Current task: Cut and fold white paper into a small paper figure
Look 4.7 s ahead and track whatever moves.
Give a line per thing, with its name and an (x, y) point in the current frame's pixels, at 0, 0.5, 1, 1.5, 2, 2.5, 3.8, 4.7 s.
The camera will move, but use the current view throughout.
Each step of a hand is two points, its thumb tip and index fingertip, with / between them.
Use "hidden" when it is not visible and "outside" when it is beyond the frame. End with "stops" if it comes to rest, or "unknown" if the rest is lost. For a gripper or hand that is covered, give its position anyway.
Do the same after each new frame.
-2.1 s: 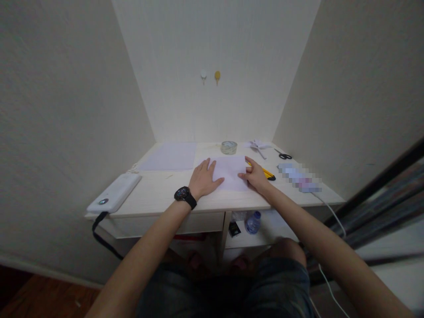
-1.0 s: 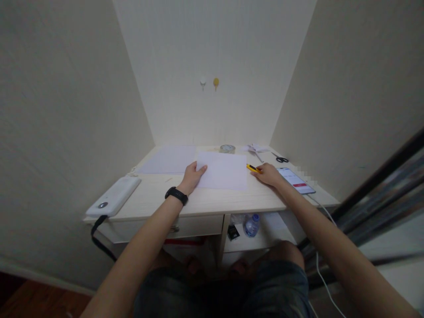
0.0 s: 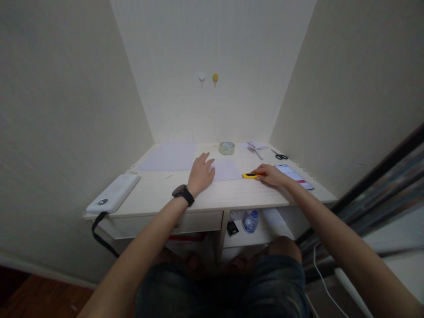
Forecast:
left hand: (214, 168)/(216, 159) (235, 179)/(235, 172) stops
right hand: (257, 177)/(250, 174) (245, 179)/(242, 175) (244, 180)/(241, 178) (244, 180)/(241, 178) (245, 181)/(242, 178) (244, 182)/(240, 180) (245, 185)/(241, 183) (248, 181)/(244, 178)

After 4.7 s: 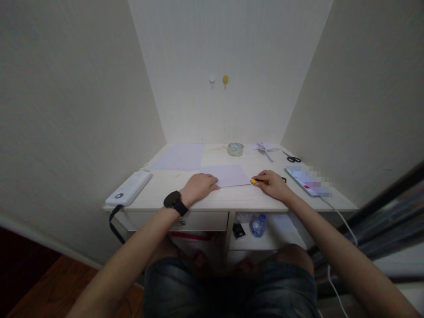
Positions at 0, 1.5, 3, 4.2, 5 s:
white paper sheet: hidden (232, 160) (228, 178) (221, 176) (221, 176)
yellow utility knife: (263, 180) (269, 172) (264, 182) (259, 188) (257, 189)
right hand: (255, 182)/(251, 180) (262, 173)/(260, 166) (257, 181)/(255, 180) (250, 188)/(246, 187) (248, 188)/(244, 187)

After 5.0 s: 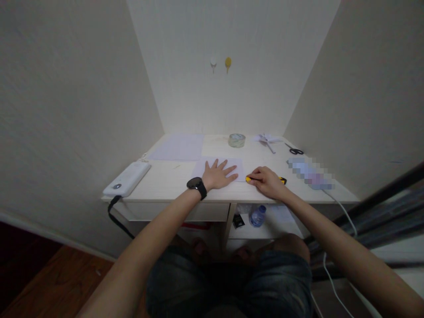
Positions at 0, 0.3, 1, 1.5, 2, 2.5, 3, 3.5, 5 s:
white paper sheet: (221, 167) (221, 167) (221, 167) (223, 170) (227, 169) (230, 159) (227, 158) (231, 171) (229, 168)
yellow utility knife: (258, 180) (256, 176) (256, 177) (258, 176) (261, 173) (264, 169) (268, 166) (262, 170) (279, 172)
right hand: (249, 180)/(245, 178) (249, 178)/(244, 177) (250, 180)/(244, 179) (252, 178)/(246, 176) (254, 174)/(250, 171) (258, 169)/(253, 165) (262, 165)/(257, 159) (254, 172)/(250, 166) (252, 162)/(251, 160)

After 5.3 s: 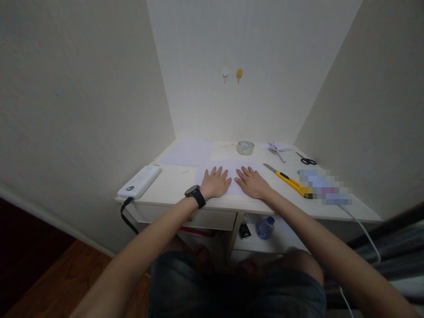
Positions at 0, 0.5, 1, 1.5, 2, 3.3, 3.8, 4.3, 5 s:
white paper sheet: (248, 175) (248, 179) (250, 180) (251, 182) (250, 180) (248, 191) stops
white paper sheet: (215, 174) (216, 177) (216, 178) (215, 179) (214, 179) (216, 175) (218, 177) (216, 191) (216, 193)

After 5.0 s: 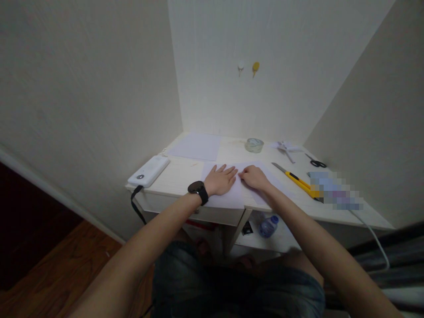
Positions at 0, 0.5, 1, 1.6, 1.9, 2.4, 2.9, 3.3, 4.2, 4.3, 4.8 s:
white paper sheet: (223, 187) (223, 187) (223, 187) (223, 187) (223, 187) (223, 187) (222, 186) (217, 182) (201, 133) (201, 134) (206, 147)
right hand: (240, 173)/(241, 177) (240, 178)/(240, 181) (241, 177)/(241, 180) (240, 179)/(241, 183) (241, 179)/(242, 184) (242, 182)/(244, 188) (262, 180)/(265, 176) (269, 177)/(270, 178) (271, 176)/(269, 175) stops

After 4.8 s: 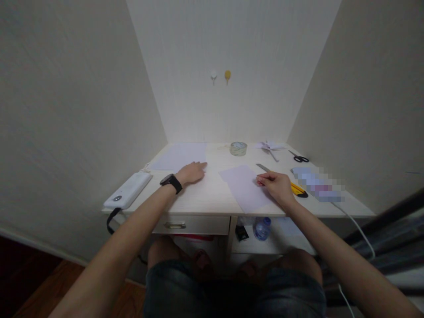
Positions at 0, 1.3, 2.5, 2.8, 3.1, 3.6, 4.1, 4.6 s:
white paper sheet: (244, 186) (233, 180) (232, 175) (231, 174) (231, 173) (231, 171) (230, 171) (234, 166)
left hand: (201, 172)/(206, 165) (217, 175)/(216, 172) (213, 173)/(213, 169) stops
right hand: (257, 178)/(257, 178) (261, 179)/(262, 180) (251, 256)/(253, 265) (257, 254)/(255, 262) (265, 265)/(256, 267) (258, 238)/(258, 243) (290, 231)/(287, 220) (259, 202)/(266, 178)

